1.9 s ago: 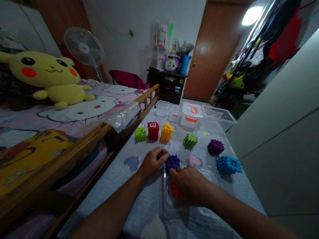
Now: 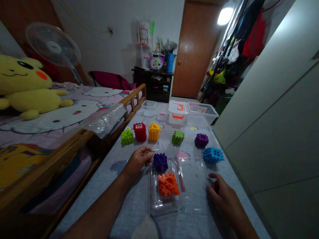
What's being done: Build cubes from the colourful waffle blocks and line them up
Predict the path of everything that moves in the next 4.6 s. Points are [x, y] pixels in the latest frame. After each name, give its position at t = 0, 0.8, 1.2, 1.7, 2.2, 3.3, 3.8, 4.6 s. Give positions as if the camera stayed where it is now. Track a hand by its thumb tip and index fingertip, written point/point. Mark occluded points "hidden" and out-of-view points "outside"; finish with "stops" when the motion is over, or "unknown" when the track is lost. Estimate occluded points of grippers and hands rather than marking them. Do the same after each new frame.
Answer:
clear plastic clamshell box: [172, 183] [166, 175] [166, 178] [166, 179] [165, 178] [163, 177] [159, 176] [156, 179]
orange waffle block cube: [168, 185] [168, 185] [168, 185] [168, 185] [168, 185] [165, 184] [160, 187] [157, 190]
indigo waffle block cube: [160, 162] [160, 162] [160, 162] [160, 162] [160, 162] [157, 160] [155, 159] [153, 162]
left hand: [154, 154]/[153, 153] [146, 145]/[152, 150] [151, 150]/[153, 150] [153, 154]/[153, 150] [153, 155]/[150, 154] [154, 175]/[148, 175] [150, 176]/[144, 176] [147, 180]/[139, 182]
right hand: [208, 185]/[207, 178] [184, 165]/[185, 161] [180, 168]/[180, 163] [180, 172]/[180, 164] [176, 172]/[178, 162] [178, 172]/[179, 160] [176, 174]/[176, 161] [174, 178]/[173, 162]

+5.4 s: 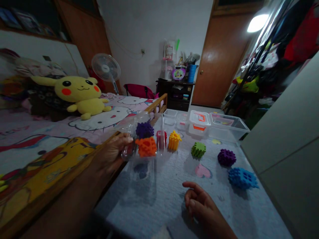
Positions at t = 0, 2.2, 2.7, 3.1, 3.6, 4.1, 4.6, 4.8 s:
clear plastic clamshell box: [143, 137] [157, 127] stops
orange waffle block cube: [147, 147] [156, 130] stops
indigo waffle block cube: [145, 130] [157, 124] stops
left hand: [135, 142]/[128, 142] [152, 123]/[152, 122] [154, 123]/[152, 122] [153, 125]/[151, 122] [150, 119]/[150, 115] [179, 163]/[185, 162] [179, 169]/[184, 169] [180, 171]/[186, 169]

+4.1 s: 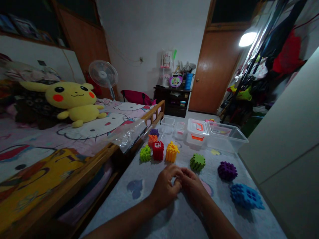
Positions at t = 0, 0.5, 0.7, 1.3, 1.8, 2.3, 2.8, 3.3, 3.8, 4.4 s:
clear square plastic tub: [167, 125] [167, 125] [167, 125] [167, 125] [168, 122] [180, 121] [182, 174] [181, 182] stops
left hand: [178, 180]/[185, 179] [177, 185]/[183, 185] [178, 188]/[185, 186] [177, 183]/[185, 176] [179, 180]/[183, 174] [179, 179]/[182, 173] [168, 168]/[173, 169] [168, 164]/[172, 163] [159, 159]/[162, 157] [146, 161]/[142, 144]
right hand: [178, 175]/[178, 172] [184, 169]/[180, 167] [181, 139]/[176, 138] [172, 128]/[168, 125] [172, 124]/[170, 124] [189, 126]/[187, 125] [196, 192]/[191, 189] [193, 196]/[185, 191] [205, 191]/[202, 180] [205, 186]/[201, 183]

